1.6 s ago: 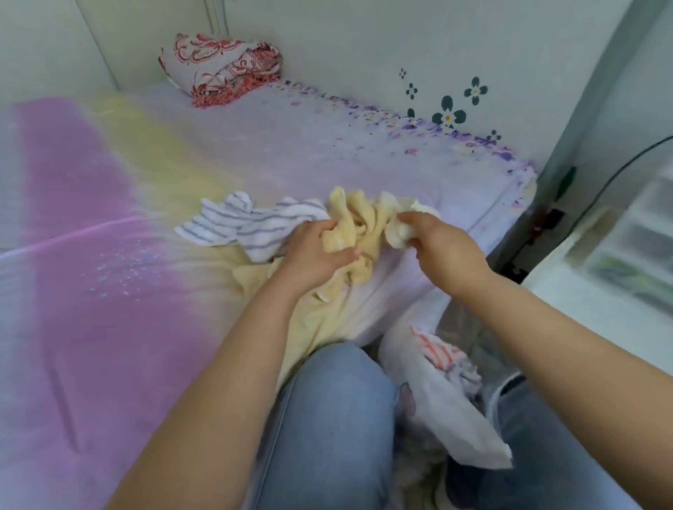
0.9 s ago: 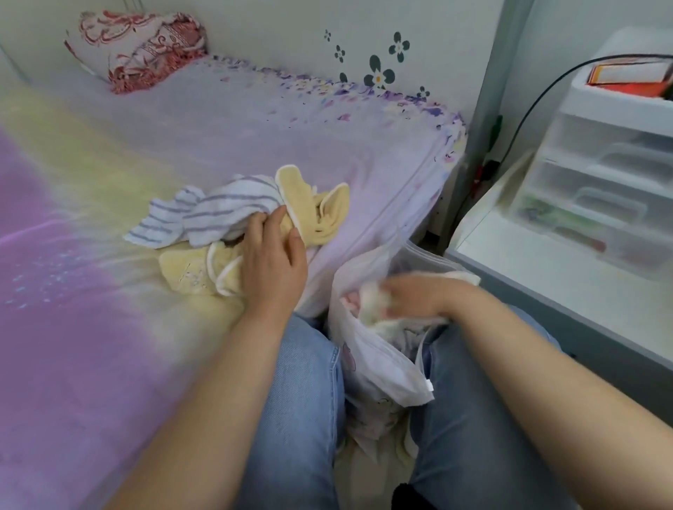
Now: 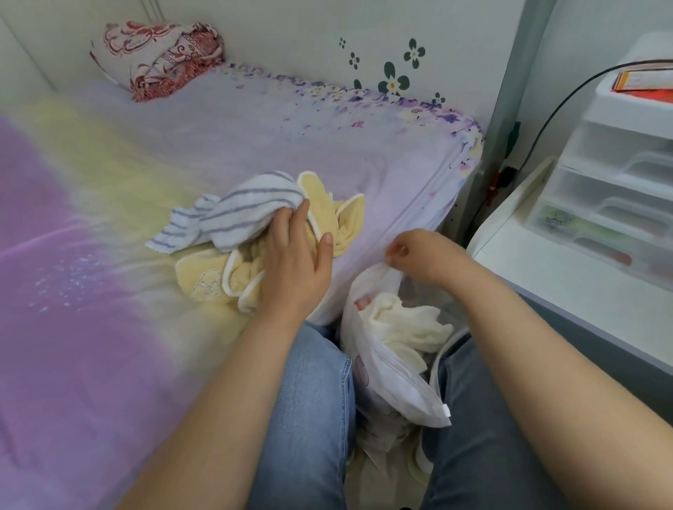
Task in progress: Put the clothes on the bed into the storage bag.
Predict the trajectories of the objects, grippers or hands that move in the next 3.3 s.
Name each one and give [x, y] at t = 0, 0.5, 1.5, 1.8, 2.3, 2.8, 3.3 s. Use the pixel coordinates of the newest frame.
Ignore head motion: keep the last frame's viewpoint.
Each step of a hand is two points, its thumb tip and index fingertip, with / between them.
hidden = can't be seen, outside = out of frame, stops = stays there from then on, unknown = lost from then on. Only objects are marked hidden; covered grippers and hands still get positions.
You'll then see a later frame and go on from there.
white cloth with purple stripes: [240, 210] [380, 176] [395, 320] [373, 349] [393, 351] [417, 353] [417, 353]
yellow towel with white trim: [284, 242] [299, 268] [270, 263] [270, 263] [270, 263] [271, 260] [277, 208]
translucent zipper storage bag: [397, 352] [397, 354] [405, 356] [406, 365] [405, 366] [394, 372] [394, 372]
left hand: [325, 233]/[305, 205] [358, 289]/[347, 223] [360, 276]/[348, 285] [348, 307]/[349, 278] [339, 300]/[353, 281] [263, 280]/[278, 246] [273, 292]/[241, 243]
right hand: [387, 255]/[386, 252] [412, 173]/[397, 172] [390, 315]/[399, 305] [403, 380]/[416, 380] [390, 390]/[395, 383] [326, 247]/[338, 263] [346, 185]/[343, 184]

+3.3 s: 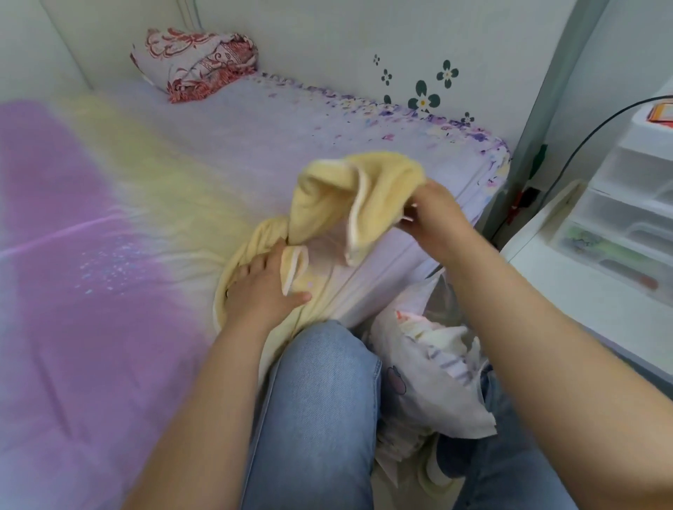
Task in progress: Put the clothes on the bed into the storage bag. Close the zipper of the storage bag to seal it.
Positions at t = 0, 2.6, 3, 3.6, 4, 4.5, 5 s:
yellow towel with white trim: [321, 210] hidden [432, 339] [463, 354] stops
translucent zipper storage bag: [426, 373] [445, 368] [448, 373] [440, 358] [435, 355] [435, 362] [441, 365]
left hand: [309, 290]/[280, 241] [391, 340]/[407, 305] [391, 324]/[391, 284] [390, 292]/[385, 314] [452, 352]/[427, 332] [424, 395]/[407, 370] [418, 399]/[408, 421]

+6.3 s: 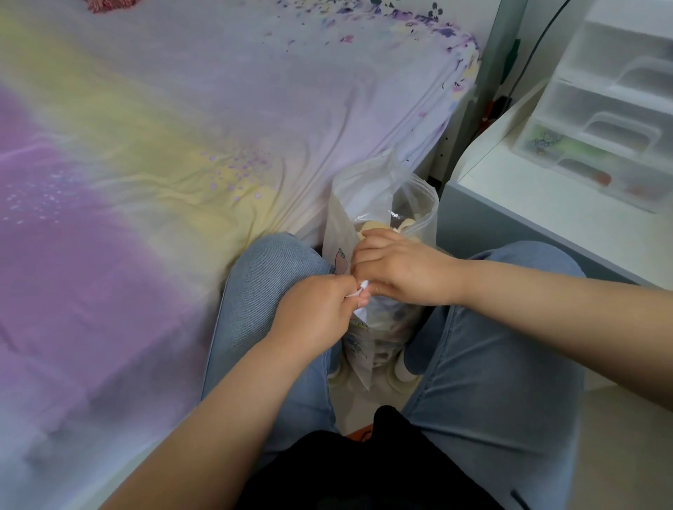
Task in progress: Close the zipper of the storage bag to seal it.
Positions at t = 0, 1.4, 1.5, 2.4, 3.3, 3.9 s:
translucent zipper storage bag: [381, 263] [382, 261] [378, 261] [383, 283] [384, 281] [379, 289]
left hand: [368, 290]/[344, 308] [364, 268]/[346, 283] [356, 273]/[342, 288] [372, 273]/[353, 284] [384, 249]/[365, 259] [379, 249]/[361, 264]
right hand: [351, 290]/[359, 285] [356, 268]/[362, 262] [349, 272]/[357, 265] [372, 268]/[376, 261] [387, 237]/[392, 236] [408, 210]/[405, 209]

